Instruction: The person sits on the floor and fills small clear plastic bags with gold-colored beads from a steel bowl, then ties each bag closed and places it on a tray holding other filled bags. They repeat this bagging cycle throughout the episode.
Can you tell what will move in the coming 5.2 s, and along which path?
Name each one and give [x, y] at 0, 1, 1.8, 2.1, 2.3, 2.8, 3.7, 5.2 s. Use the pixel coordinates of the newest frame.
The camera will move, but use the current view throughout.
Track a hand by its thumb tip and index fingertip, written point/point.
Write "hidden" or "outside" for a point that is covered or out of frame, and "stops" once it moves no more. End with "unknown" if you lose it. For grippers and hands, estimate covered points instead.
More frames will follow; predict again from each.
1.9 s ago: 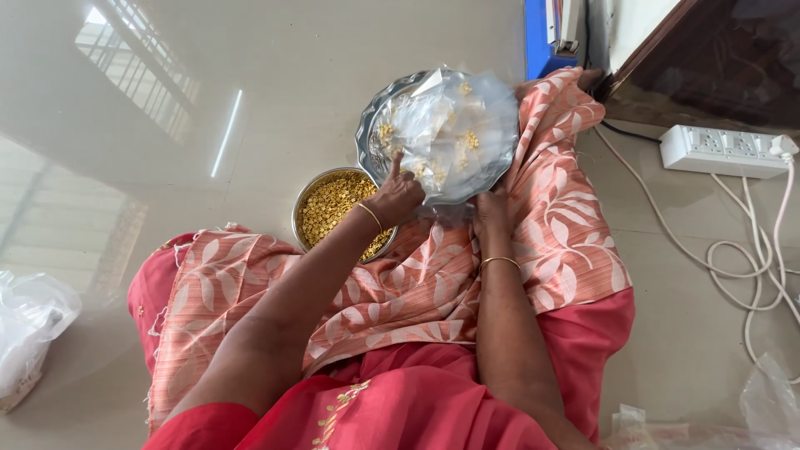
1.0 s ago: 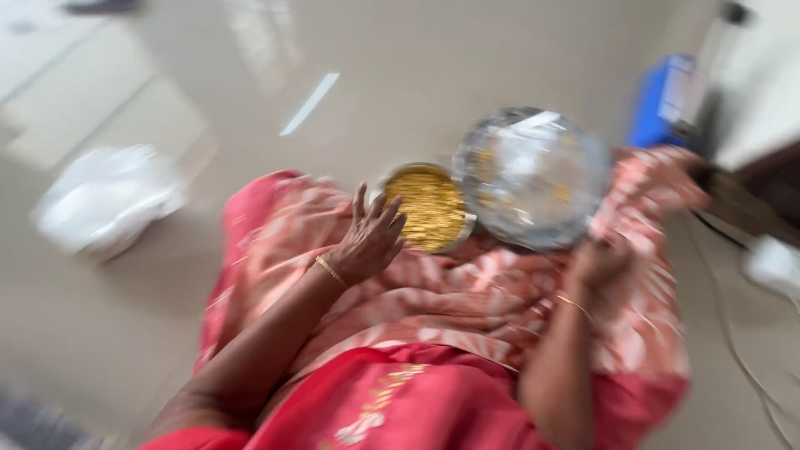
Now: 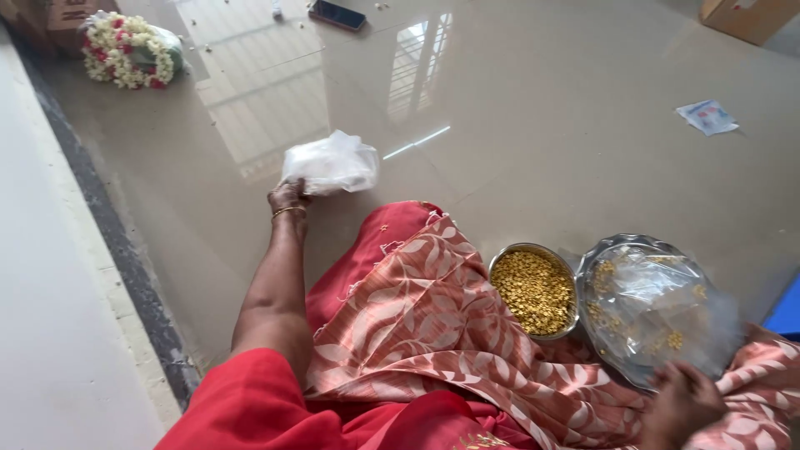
large translucent white plastic bag: [330, 166] [610, 378] [619, 388] [628, 392] [639, 398] [639, 403] [586, 215] [396, 166]
left hand: [300, 179]/[298, 174] [558, 326]/[575, 325] [570, 358]/[578, 346] [571, 356]/[580, 341] [587, 389]/[619, 341] [588, 433]/[644, 362] [546, 192]/[528, 205] [554, 253]/[545, 235]
right hand: [668, 369]/[666, 366] [607, 438]/[610, 426] [600, 395]/[611, 369] [595, 387]/[608, 362] [597, 386]/[609, 362] [637, 394]/[622, 371] outside outside

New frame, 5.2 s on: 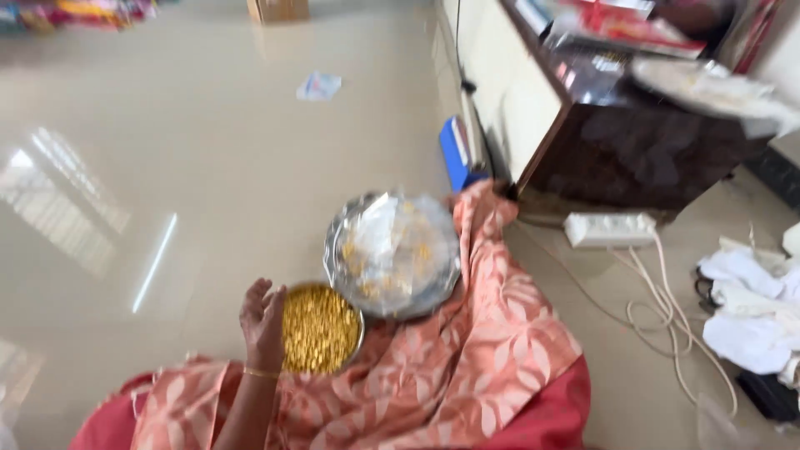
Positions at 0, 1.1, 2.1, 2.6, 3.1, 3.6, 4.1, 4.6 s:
bunch of small clear bags with gold beads: [385, 221] [385, 221] [394, 230] [383, 224] [288, 289] [286, 287] [291, 301] [312, 311]
left hand: [281, 281]/[266, 271] [314, 312]/[296, 282] [316, 302]/[297, 286] [309, 286]/[296, 277] [203, 290]/[271, 289] [263, 313]/[253, 275] [280, 300]/[263, 278] [269, 301]/[272, 287]
right hand: [637, 231]/[533, 186] [383, 232]/[413, 217] [405, 222]/[406, 213] [396, 219]/[396, 207] [305, 289]/[312, 280] [297, 310]/[312, 292] [299, 306]/[300, 299] [299, 253]/[290, 246]

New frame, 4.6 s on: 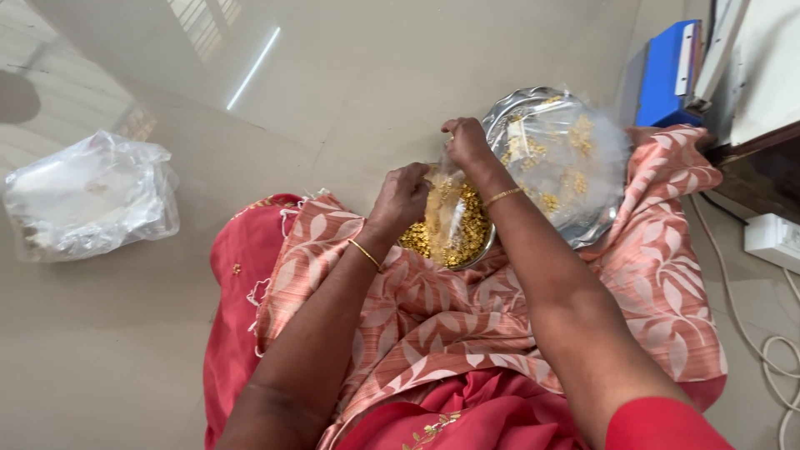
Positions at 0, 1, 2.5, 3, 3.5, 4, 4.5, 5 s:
bunch of small clear bags with gold beads: [446, 206] [443, 205] [443, 212] [453, 217] [445, 225] stops
small empty clear plastic bags: hidden hidden hidden hidden [366, 128] [349, 137] [356, 130] [442, 189]
left hand: [425, 182]/[430, 168] [427, 179]/[422, 186] [454, 168]/[451, 152] [473, 251]/[485, 190] [346, 121]/[348, 92] [357, 150]/[351, 153] [364, 124]/[358, 130] [445, 180]/[441, 178]
right hand: [450, 140]/[444, 129] [474, 207]/[469, 208] [483, 205]/[480, 198] [488, 209]/[482, 208] [470, 172]/[472, 154] [451, 170]/[450, 158] [504, 180]/[504, 177] [474, 184]/[475, 178]

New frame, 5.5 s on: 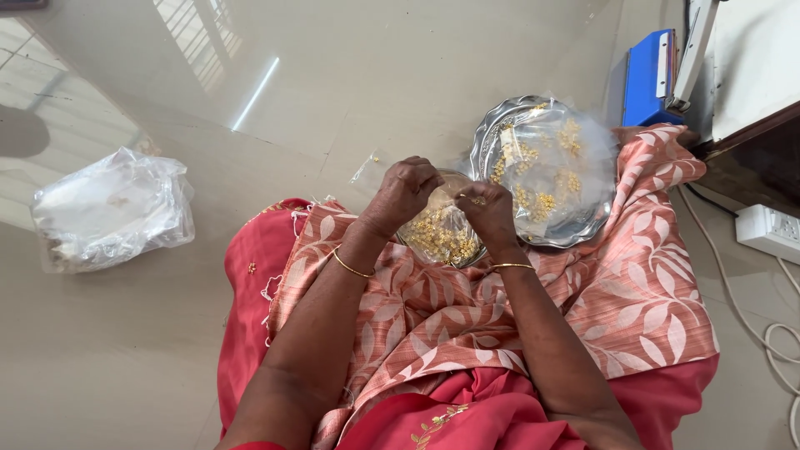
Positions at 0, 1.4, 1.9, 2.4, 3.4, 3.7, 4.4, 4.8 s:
small empty clear plastic bags: [444, 194] [254, 111] [272, 120] [372, 125] [295, 98] [315, 111] [370, 133] [380, 140]
small clear plastic bag: [369, 170] [331, 180] [331, 176] [389, 168] hidden hidden hidden hidden
left hand: [442, 180]/[436, 180] [243, 125]/[252, 117] [257, 126]/[265, 121] [383, 142]/[367, 141] [286, 107]/[253, 92] [303, 117]/[277, 96] [352, 142]/[346, 125] [365, 153]/[377, 152]
right hand: [457, 199]/[456, 195] [386, 186]/[398, 166] [400, 164]/[394, 163] [448, 164]/[446, 158] [388, 180]/[382, 174] [403, 163]/[398, 167] [428, 256]/[443, 213] [437, 231]/[436, 224]

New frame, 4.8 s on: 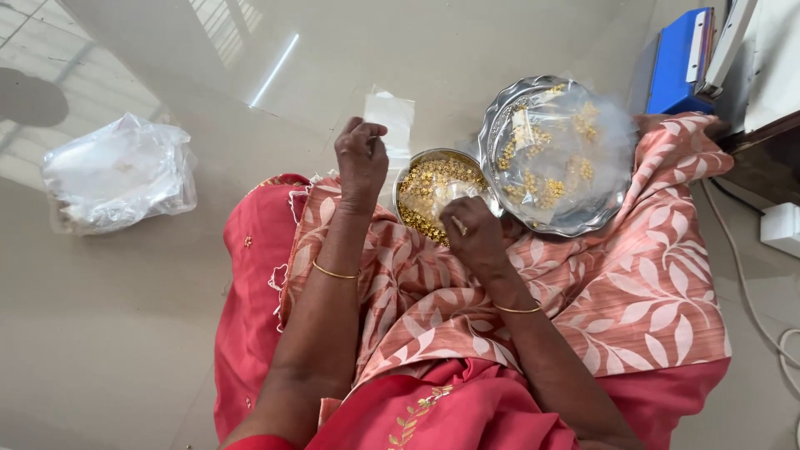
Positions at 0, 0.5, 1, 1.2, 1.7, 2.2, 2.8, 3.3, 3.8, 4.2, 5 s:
small empty clear plastic bags: [389, 122] [409, 115] [440, 140] [396, 128] [401, 132] [403, 135] [430, 146] [447, 153] [448, 156] [443, 151] [408, 131]
left hand: [372, 136]/[385, 135] [411, 125]/[404, 139] [427, 150]/[428, 149] [385, 132]/[379, 98] [387, 139]/[381, 98] [389, 140]/[391, 109] [426, 156]/[425, 159] [439, 169]/[438, 167] [437, 168]/[436, 169] [441, 155]/[430, 165] [394, 146]/[403, 142]
right hand: [442, 221]/[441, 214] [493, 189]/[484, 186] [440, 197]/[446, 175] [465, 199]/[471, 170] [457, 205]/[450, 169] [455, 187]/[451, 187] [491, 172]/[493, 164] [480, 175]/[485, 170] [463, 184]/[462, 176] [483, 175]/[485, 168] [448, 216]/[449, 199]

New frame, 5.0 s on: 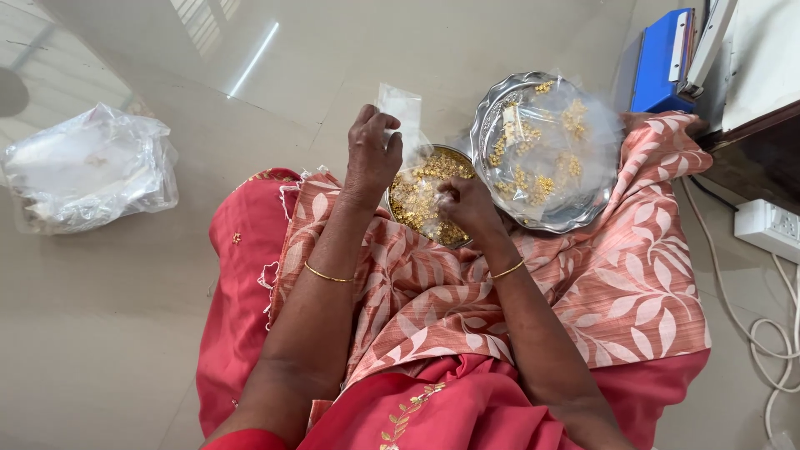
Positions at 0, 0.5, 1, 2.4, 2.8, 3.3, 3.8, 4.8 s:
small empty clear plastic bags: [401, 119] [400, 126] [438, 138] [443, 133] [436, 144] [445, 139] [447, 138] [451, 142]
small clear bag of gold beads: [431, 200] [443, 178] [445, 171] [461, 160] [455, 168] [454, 172] [461, 173] [446, 173]
left hand: [387, 134]/[396, 129] [384, 141]/[400, 139] [436, 157]/[429, 161] [452, 169]/[430, 151] [434, 162]/[427, 160] [437, 158]/[435, 155] [441, 170]/[437, 155] [443, 165]/[441, 162]
right hand: [441, 205]/[441, 189] [477, 173]/[477, 168] [470, 167]/[473, 163] [472, 172]/[470, 168] [471, 174]/[469, 167] [463, 174]/[461, 164] [477, 167]/[475, 164] [458, 172]/[460, 165]

